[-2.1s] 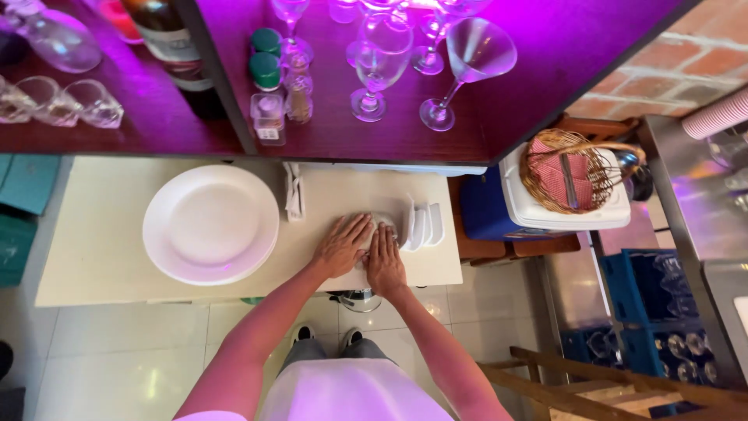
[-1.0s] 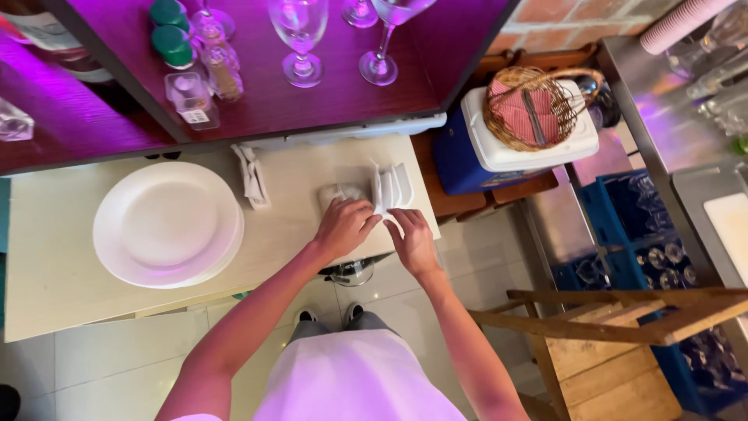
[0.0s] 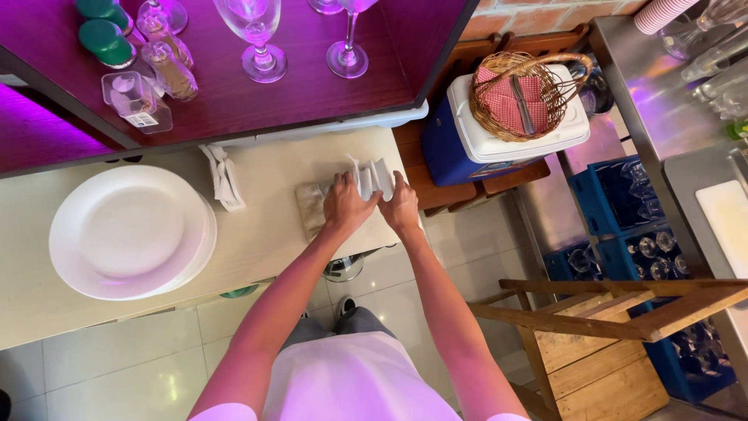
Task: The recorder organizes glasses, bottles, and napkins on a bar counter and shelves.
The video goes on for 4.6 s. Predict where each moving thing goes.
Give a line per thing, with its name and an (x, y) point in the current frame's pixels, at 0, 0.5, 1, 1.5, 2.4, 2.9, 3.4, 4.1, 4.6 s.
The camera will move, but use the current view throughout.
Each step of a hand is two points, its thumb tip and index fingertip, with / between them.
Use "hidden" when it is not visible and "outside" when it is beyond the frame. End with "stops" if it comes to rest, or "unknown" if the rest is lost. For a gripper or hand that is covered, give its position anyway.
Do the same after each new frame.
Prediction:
empty white napkin holder: (382, 179) (387, 174) (391, 176) (372, 175) (148, 185) (42, 169) outside outside outside
white napkin holder with a napkin: (362, 180) (368, 175) (362, 171) (313, 171) (74, 197) outside outside outside outside
left hand: (379, 193)/(352, 180) (379, 190)/(355, 179) (371, 189)/(354, 184) (324, 196)/(301, 189) (99, 226)/(61, 227) outside outside outside outside
right hand: (378, 192)/(395, 170) (384, 186)/(398, 170) (387, 188)/(402, 178) (370, 193)/(391, 166) (146, 216)/(166, 169) (23, 202)/(43, 165) outside outside outside

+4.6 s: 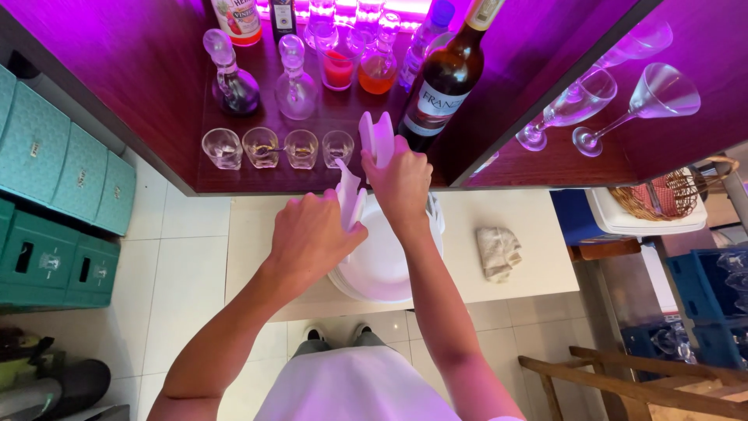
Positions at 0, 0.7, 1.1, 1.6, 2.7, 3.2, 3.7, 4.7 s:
white napkin holder with a napkin: (351, 199) (378, 228) (399, 250) (402, 251) (254, 282) (251, 281) (255, 279) (262, 280)
left hand: (356, 230)/(329, 220) (371, 254)/(354, 232) (372, 264)/(394, 234) (372, 260)/(384, 242) (243, 296)/(245, 274) (244, 291)/(246, 274) (248, 291)/(248, 267) (445, 108)/(421, 33)
right hand: (364, 151)/(389, 154) (421, 150)/(441, 146) (402, 273)/(404, 226) (402, 263)/(401, 236) (272, 279)/(258, 260) (273, 274)/(258, 258) (277, 282)/(259, 244) (411, 130)/(456, 104)

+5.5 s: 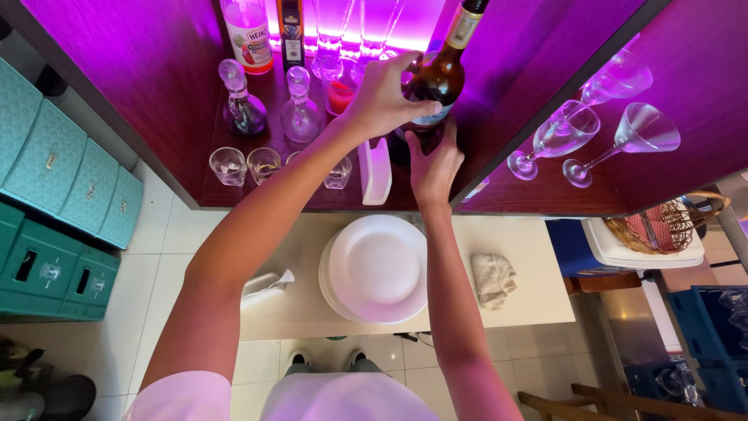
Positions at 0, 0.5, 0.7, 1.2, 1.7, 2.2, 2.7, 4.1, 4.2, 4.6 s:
empty white napkin holder: (375, 171) (375, 171) (375, 171) (375, 171) (375, 171) (375, 171) (376, 176) (427, 190) (430, 189) (439, 186)
left hand: (437, 109)/(425, 59) (436, 100)/(418, 46) (437, 101)/(418, 46) (436, 98)/(415, 42) (440, 103)/(416, 44) (372, 210)/(357, 178) (379, 211)/(359, 179) (429, 224)/(417, 192) (432, 223)/(421, 191) (438, 218)/(429, 187)
right hand: (409, 133)/(440, 112) (408, 125)/(437, 105) (408, 124)/(439, 102) (408, 122)/(440, 101) (398, 121)/(436, 100) (405, 194)/(410, 177) (392, 210)/(389, 183) (442, 227)/(442, 199) (443, 226)/(445, 200) (456, 237)/(469, 208)

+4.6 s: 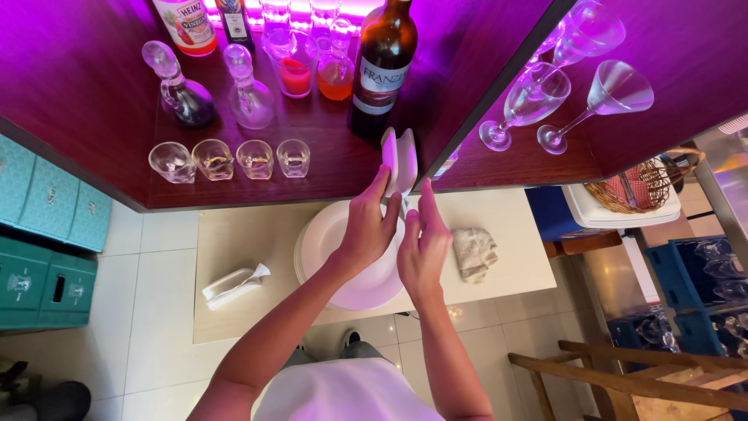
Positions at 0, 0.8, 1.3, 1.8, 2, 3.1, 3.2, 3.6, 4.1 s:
white napkin holder with a napkin: (231, 287) (231, 287) (231, 287) (231, 287) (231, 287) (212, 285) (214, 283) (224, 285) (231, 284)
left hand: (396, 195)/(384, 163) (397, 188)/(387, 157) (393, 188)/(383, 155) (346, 177)/(336, 139) (305, 213)/(297, 179) (178, 309)/(171, 278) (180, 307)/(171, 274) (204, 319)/(198, 278) (206, 308)/(200, 285)
right hand: (415, 214)/(428, 181) (407, 208)/(414, 176) (404, 207)/(420, 174) (358, 191)/(369, 154) (330, 220)/(330, 188) (210, 297)/(200, 263) (212, 291)/(206, 257) (212, 306)/(201, 268) (227, 296)/(214, 278)

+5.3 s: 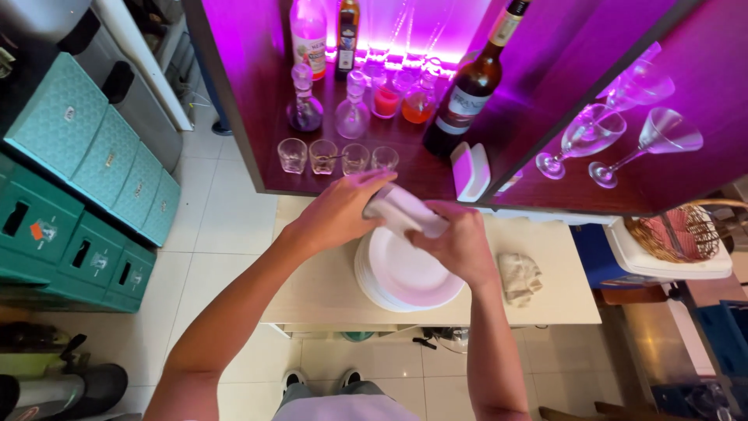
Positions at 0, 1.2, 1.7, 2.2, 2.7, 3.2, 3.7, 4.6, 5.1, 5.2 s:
white napkin holder with a napkin: (406, 213) (443, 163) (446, 170) (442, 168) (449, 162) stops
left hand: (381, 224)/(394, 178) (424, 185)/(436, 163) (429, 197)/(432, 160) (434, 199)/(435, 171) (445, 190)/(440, 150) (444, 188)/(440, 149) (442, 187)/(439, 150) (441, 187)/(438, 152) (442, 187)/(439, 151) (438, 193)/(438, 151)
right hand: (407, 236)/(420, 206) (433, 173)/(452, 179) (440, 185)/(472, 180) (448, 192)/(459, 191) (458, 183)/(462, 194) (456, 183)/(461, 195) (442, 185)/(455, 200) (445, 193)/(454, 191) (444, 199)/(456, 189) (446, 200)/(457, 190)

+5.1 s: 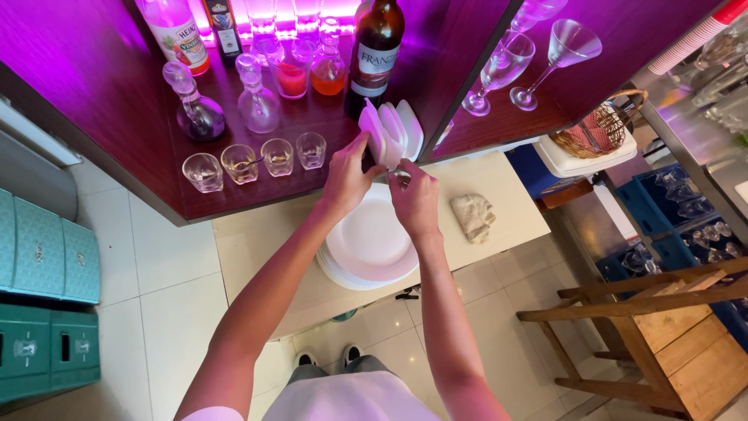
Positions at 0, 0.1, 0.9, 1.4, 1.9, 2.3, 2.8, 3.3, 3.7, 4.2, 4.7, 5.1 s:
holder with folded white napkins: hidden hidden (419, 193) (419, 193) (419, 193) (419, 193) (419, 193) (419, 193) (419, 193) (419, 193) (409, 193) (470, 202)
left hand: (385, 164)/(370, 128) (383, 171)/(370, 129) (382, 218)/(378, 176) (409, 243)/(414, 203) (493, 243)/(489, 208) (500, 237)/(493, 204) (511, 215)/(503, 181) (534, 211)/(516, 187) (487, 208)/(468, 196) (428, 206)/(398, 202) (413, 209)/(396, 204) (466, 225)/(449, 212)
right hand: (390, 175)/(399, 161) (393, 176)/(400, 162) (390, 236)/(399, 206) (453, 251)/(471, 214) (516, 244)/(524, 208) (522, 229)/(526, 195) (522, 206)/(521, 173) (529, 201)/(517, 174) (507, 205)/(493, 182) (452, 203)/(441, 182) (442, 200)/(431, 180) (468, 203)/(452, 175)

